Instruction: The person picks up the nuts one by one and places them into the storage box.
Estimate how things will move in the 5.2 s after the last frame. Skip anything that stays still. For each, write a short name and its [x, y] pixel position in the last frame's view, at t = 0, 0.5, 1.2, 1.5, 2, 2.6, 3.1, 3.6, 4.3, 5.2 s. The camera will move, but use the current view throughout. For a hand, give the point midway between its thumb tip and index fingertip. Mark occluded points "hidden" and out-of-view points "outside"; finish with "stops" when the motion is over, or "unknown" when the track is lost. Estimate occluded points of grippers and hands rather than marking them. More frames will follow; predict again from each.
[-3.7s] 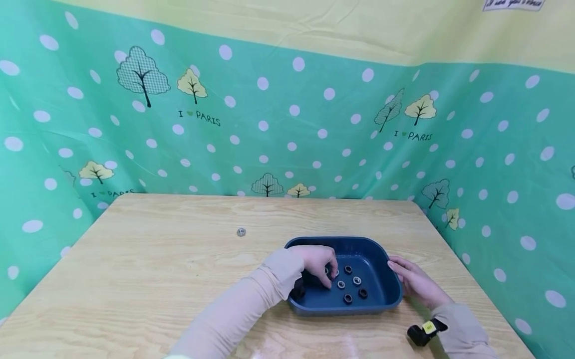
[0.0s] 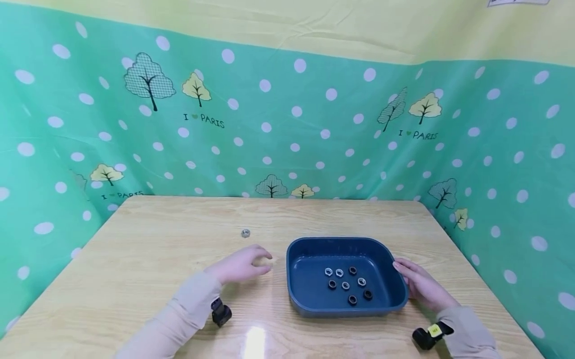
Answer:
left hand: [267, 265] [248, 264] [231, 244] [230, 236] [235, 235] stops

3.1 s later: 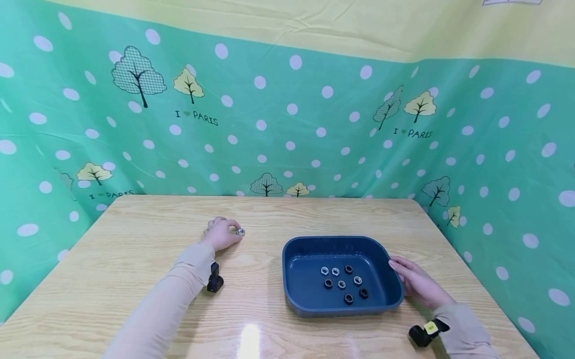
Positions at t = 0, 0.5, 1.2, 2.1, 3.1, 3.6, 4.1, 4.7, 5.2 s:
silver hex nut: [241, 232] [240, 231] [240, 231] [237, 231] [240, 225] [249, 224] [261, 222] [283, 218] [308, 216]
left hand: [236, 235] [236, 235] [236, 234] [232, 235] [234, 229] [244, 226] [256, 225] [279, 223] [305, 221]

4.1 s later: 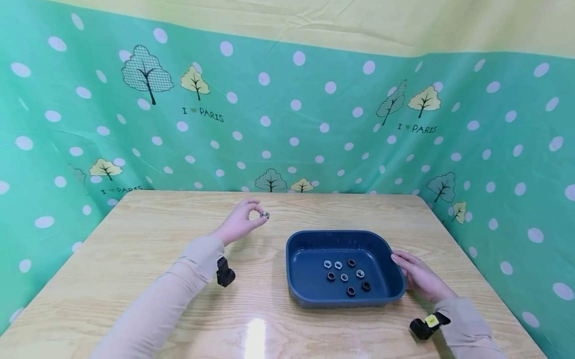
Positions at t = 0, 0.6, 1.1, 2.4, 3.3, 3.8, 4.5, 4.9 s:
silver hex nut: [265, 215] [286, 212] [310, 210] [334, 214] [349, 232] [354, 249] [345, 270] [339, 279]
left hand: [260, 219] [283, 216] [308, 215] [332, 217] [346, 237] [352, 254] [341, 274] [336, 284]

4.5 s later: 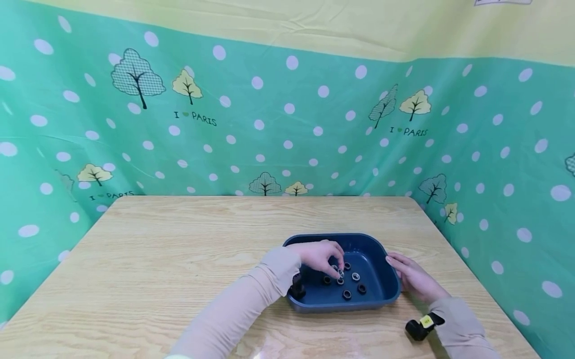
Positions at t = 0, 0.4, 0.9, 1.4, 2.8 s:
silver hex nut: [341, 273] [335, 283] [330, 288] [328, 290] [324, 294]
left hand: [337, 278] [331, 287] [326, 291] [324, 293] [339, 248]

